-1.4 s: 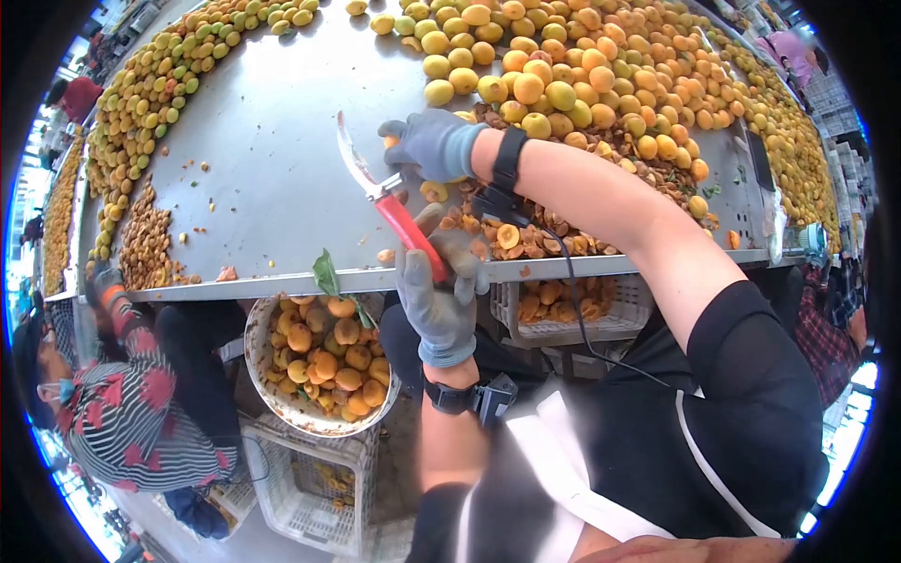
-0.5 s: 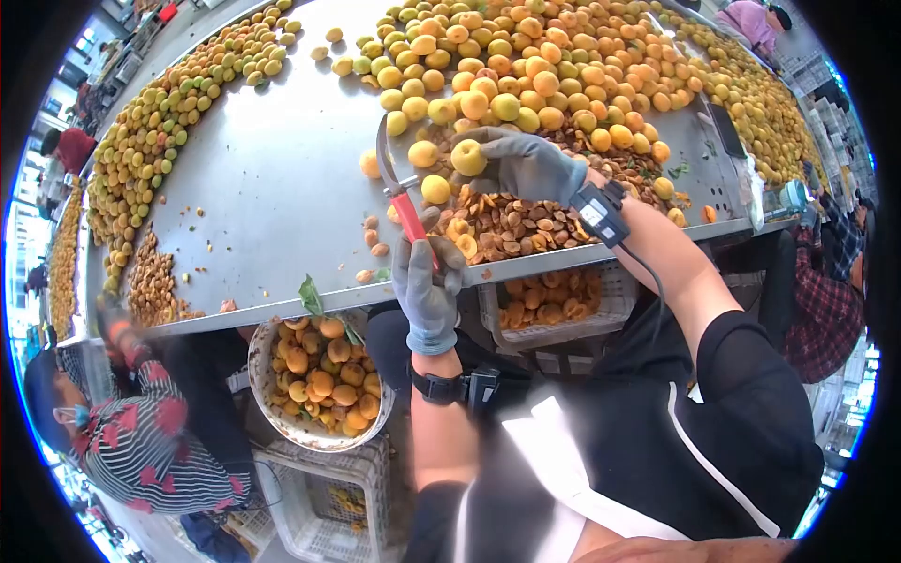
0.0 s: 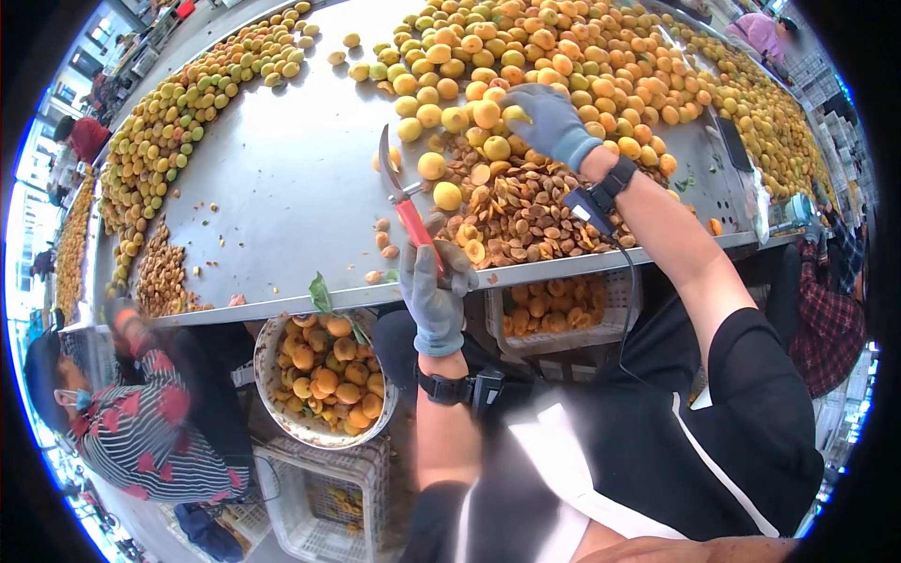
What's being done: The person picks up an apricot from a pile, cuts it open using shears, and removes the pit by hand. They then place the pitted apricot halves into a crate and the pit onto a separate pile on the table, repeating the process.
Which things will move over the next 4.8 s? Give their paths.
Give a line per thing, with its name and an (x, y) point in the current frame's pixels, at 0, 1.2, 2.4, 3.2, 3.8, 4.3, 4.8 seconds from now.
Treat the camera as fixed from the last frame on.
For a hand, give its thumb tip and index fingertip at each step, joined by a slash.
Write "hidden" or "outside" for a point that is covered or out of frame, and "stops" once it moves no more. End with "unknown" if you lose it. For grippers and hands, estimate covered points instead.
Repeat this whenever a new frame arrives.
red-handled curved cutting tool: (401, 201) (581, 281) (656, 347) (647, 368) (656, 375) (651, 376) (644, 378)
yellow-orange apricot: (517, 115) (651, 276) (685, 363) (677, 373) (687, 365) (682, 376) (682, 379)
left hand: (419, 246)/(435, 219) (581, 313)/(565, 261) (655, 371)/(647, 358) (643, 389)/(636, 373) (651, 394)/(644, 377) (648, 399)/(637, 383) (638, 397)/(631, 388)
right hand: (515, 116)/(510, 98) (634, 289)/(625, 257) (660, 383)/(662, 344) (654, 397)/(650, 363) (662, 387)/(663, 348) (654, 395)/(659, 362) (653, 398)/(661, 366)

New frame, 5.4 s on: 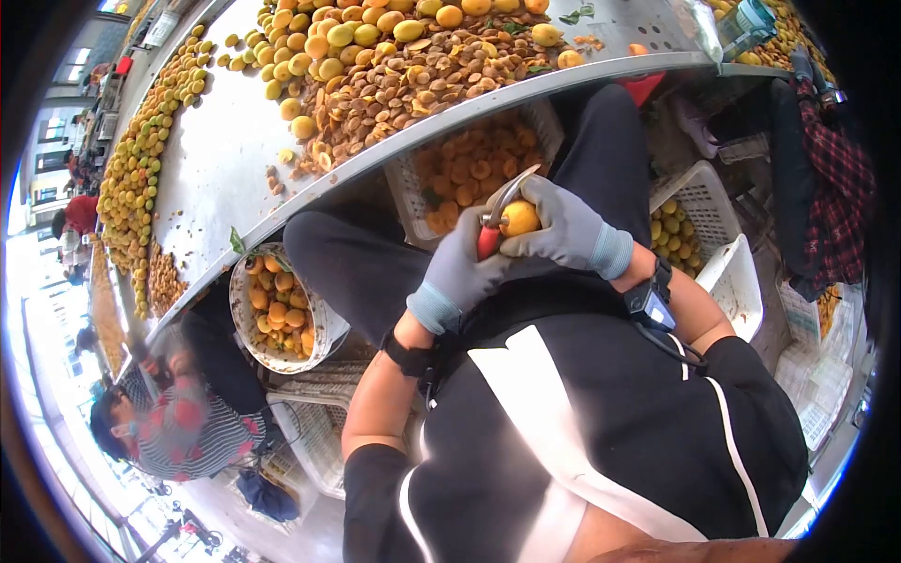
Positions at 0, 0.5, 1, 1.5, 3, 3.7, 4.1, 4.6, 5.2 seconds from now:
red-handled curved cutting tool: (493, 224) (484, 213) (479, 236) (476, 212) (467, 198) (473, 201) (472, 203) (475, 207) (459, 212)
yellow-orange apricot: (518, 220) (543, 180) (522, 193) (520, 180) (490, 173) (496, 176) (497, 179) (499, 179) (504, 164)
left hand: (512, 239)/(502, 204) (507, 232)/(485, 194) (488, 252)/(473, 223) (479, 224)/(472, 198) (461, 209)/(453, 206) (462, 210)/(456, 204) (470, 213)/(462, 207) (470, 219)/(462, 206) (460, 226)/(454, 213)
right hand: (510, 246)/(502, 204) (535, 203)/(521, 157) (511, 223)/(501, 172) (498, 199)/(502, 159) (498, 158)/(482, 158) (508, 171)/(481, 170) (511, 181)/(477, 158) (515, 191)/(478, 168) (528, 169)/(491, 153)

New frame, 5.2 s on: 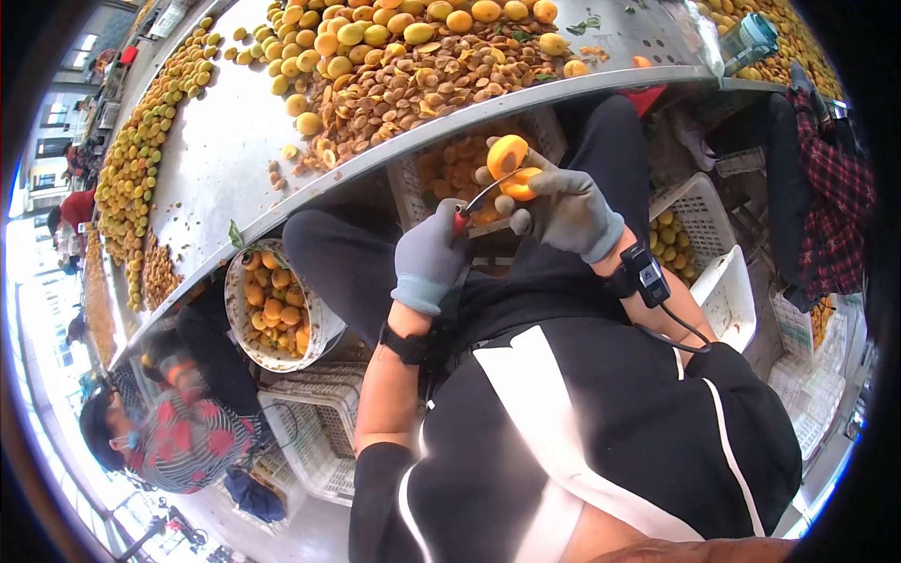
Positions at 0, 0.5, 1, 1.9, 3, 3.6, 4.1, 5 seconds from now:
red-handled curved cutting tool: (463, 213) (447, 210) (440, 202) (429, 197) (437, 192) (432, 193) (468, 213) (471, 206)
yellow-orange apricot: (512, 166) (517, 173) (493, 177) hidden hidden hidden hidden hidden
yellow apricot: (459, 21) (459, 21) (459, 21) (459, 21) (454, 11) (516, 101) (517, 167) (510, 173)
left hand: (464, 227)/(458, 213) (462, 226)/(455, 214) (456, 217)/(452, 207) (450, 211)/(449, 201) (459, 205)/(457, 200) (458, 203)/(456, 192) (478, 232)/(472, 201) (462, 219)/(463, 193)
right hand: (535, 172)/(500, 155) (520, 163)/(501, 164) (500, 169)/(485, 175) (491, 155)/(487, 149) (455, 27)/(466, 7) (521, 112)/(504, 77) (513, 195)/(500, 145) (502, 183)/(493, 153)

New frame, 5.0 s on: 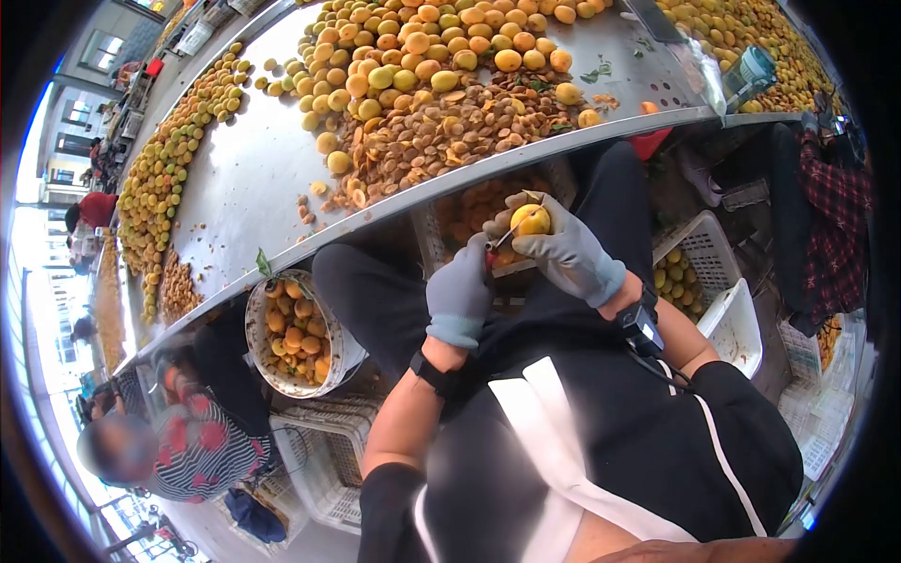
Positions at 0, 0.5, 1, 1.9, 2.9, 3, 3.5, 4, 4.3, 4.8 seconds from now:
red-handled curved cutting tool: (493, 251) (502, 249) (504, 249) (503, 245) (500, 253) (499, 253) (497, 245) (482, 234) (465, 232) (462, 240)
yellow apricot: (531, 222) (533, 217) (529, 215) (530, 220) (529, 230) (527, 231) (523, 226) (519, 224) (506, 221) (501, 221)
left hand: (485, 262)/(486, 238) (513, 267)/(497, 232) (507, 275)/(500, 261) (493, 256)/(488, 236) (483, 262)/(484, 237) (484, 261)/(485, 237) (482, 253)/(480, 231) (495, 256)/(492, 241) (484, 253)/(483, 241) (473, 252)/(466, 238)
right hand: (524, 232)/(515, 203) (527, 241)/(523, 198) (533, 219)/(521, 196) (537, 211)/(520, 217) (523, 246)/(511, 210) (526, 244)/(515, 207) (532, 239)/(514, 213) (532, 231)/(517, 206) (523, 220)/(510, 202) (519, 214)/(508, 208)

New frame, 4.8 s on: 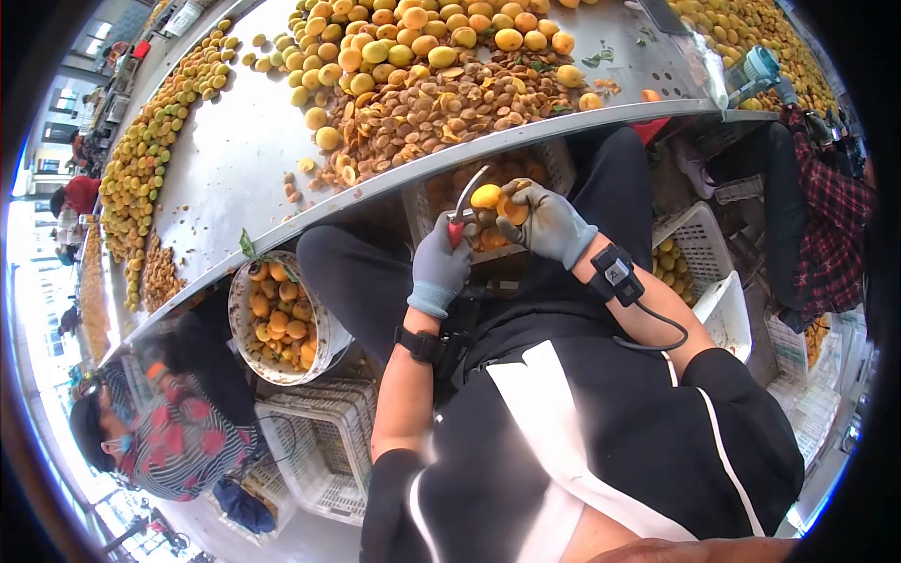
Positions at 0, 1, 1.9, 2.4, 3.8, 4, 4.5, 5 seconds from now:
red-handled curved cutting tool: (458, 220) (438, 216) (471, 220) (457, 213) (505, 263) (499, 247) (502, 239) (497, 233)
orange apricot: (508, 39) (508, 39) (504, 38) (529, 116) (553, 231) (537, 221) (538, 214) (529, 199)
left hand: (469, 233)/(462, 218) (450, 227)/(450, 219) (474, 239)/(467, 221) (477, 221)/(472, 209) (513, 276)/(502, 248) (503, 269)/(495, 244) (502, 264)/(493, 242) (496, 261)/(489, 237)
right hand: (518, 195)/(507, 188) (517, 193)/(508, 181) (508, 46)/(507, 29) (541, 104)/(511, 100) (554, 258)/(535, 213) (526, 252)/(520, 205) (545, 223)/(524, 185) (546, 205)/(528, 175)

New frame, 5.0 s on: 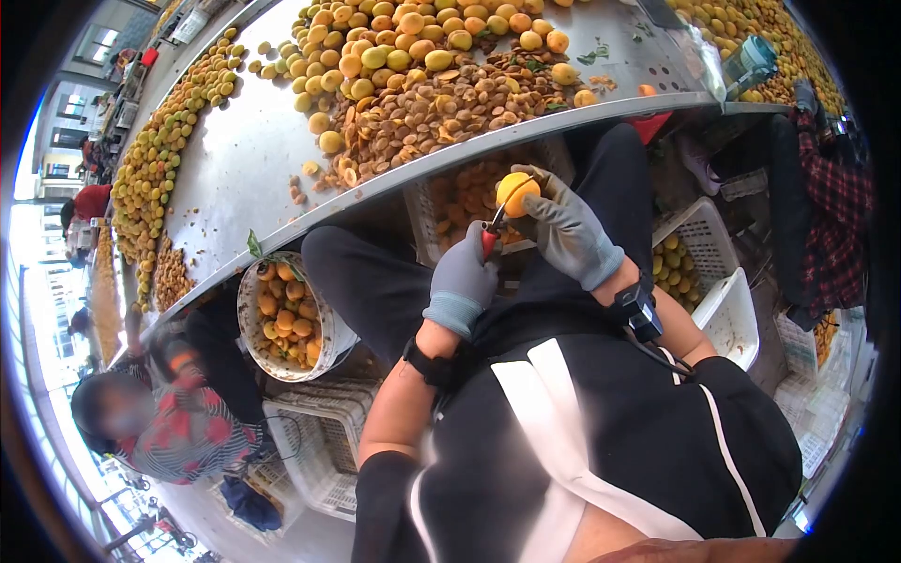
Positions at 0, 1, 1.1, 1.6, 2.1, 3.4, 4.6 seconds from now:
red-handled curved cutting tool: (491, 229) (499, 228) (498, 229) (497, 229) (497, 228) (474, 234) (483, 241)
orange apricot: (518, 194) (526, 205) (525, 207) (522, 210) (521, 205) (515, 221) (514, 224)
left hand: (491, 257)/(483, 234) (489, 237)/(484, 231) (489, 237)/(484, 231) (489, 237)/(481, 231) (494, 244)/(488, 226) (495, 259)/(496, 246) (487, 262)/(480, 244)
right hand: (532, 199)/(516, 171) (539, 188)/(520, 188) (538, 190)/(515, 194) (529, 199)/(509, 194) (537, 212)/(505, 185) (517, 208)/(500, 206) (517, 210)/(497, 212)

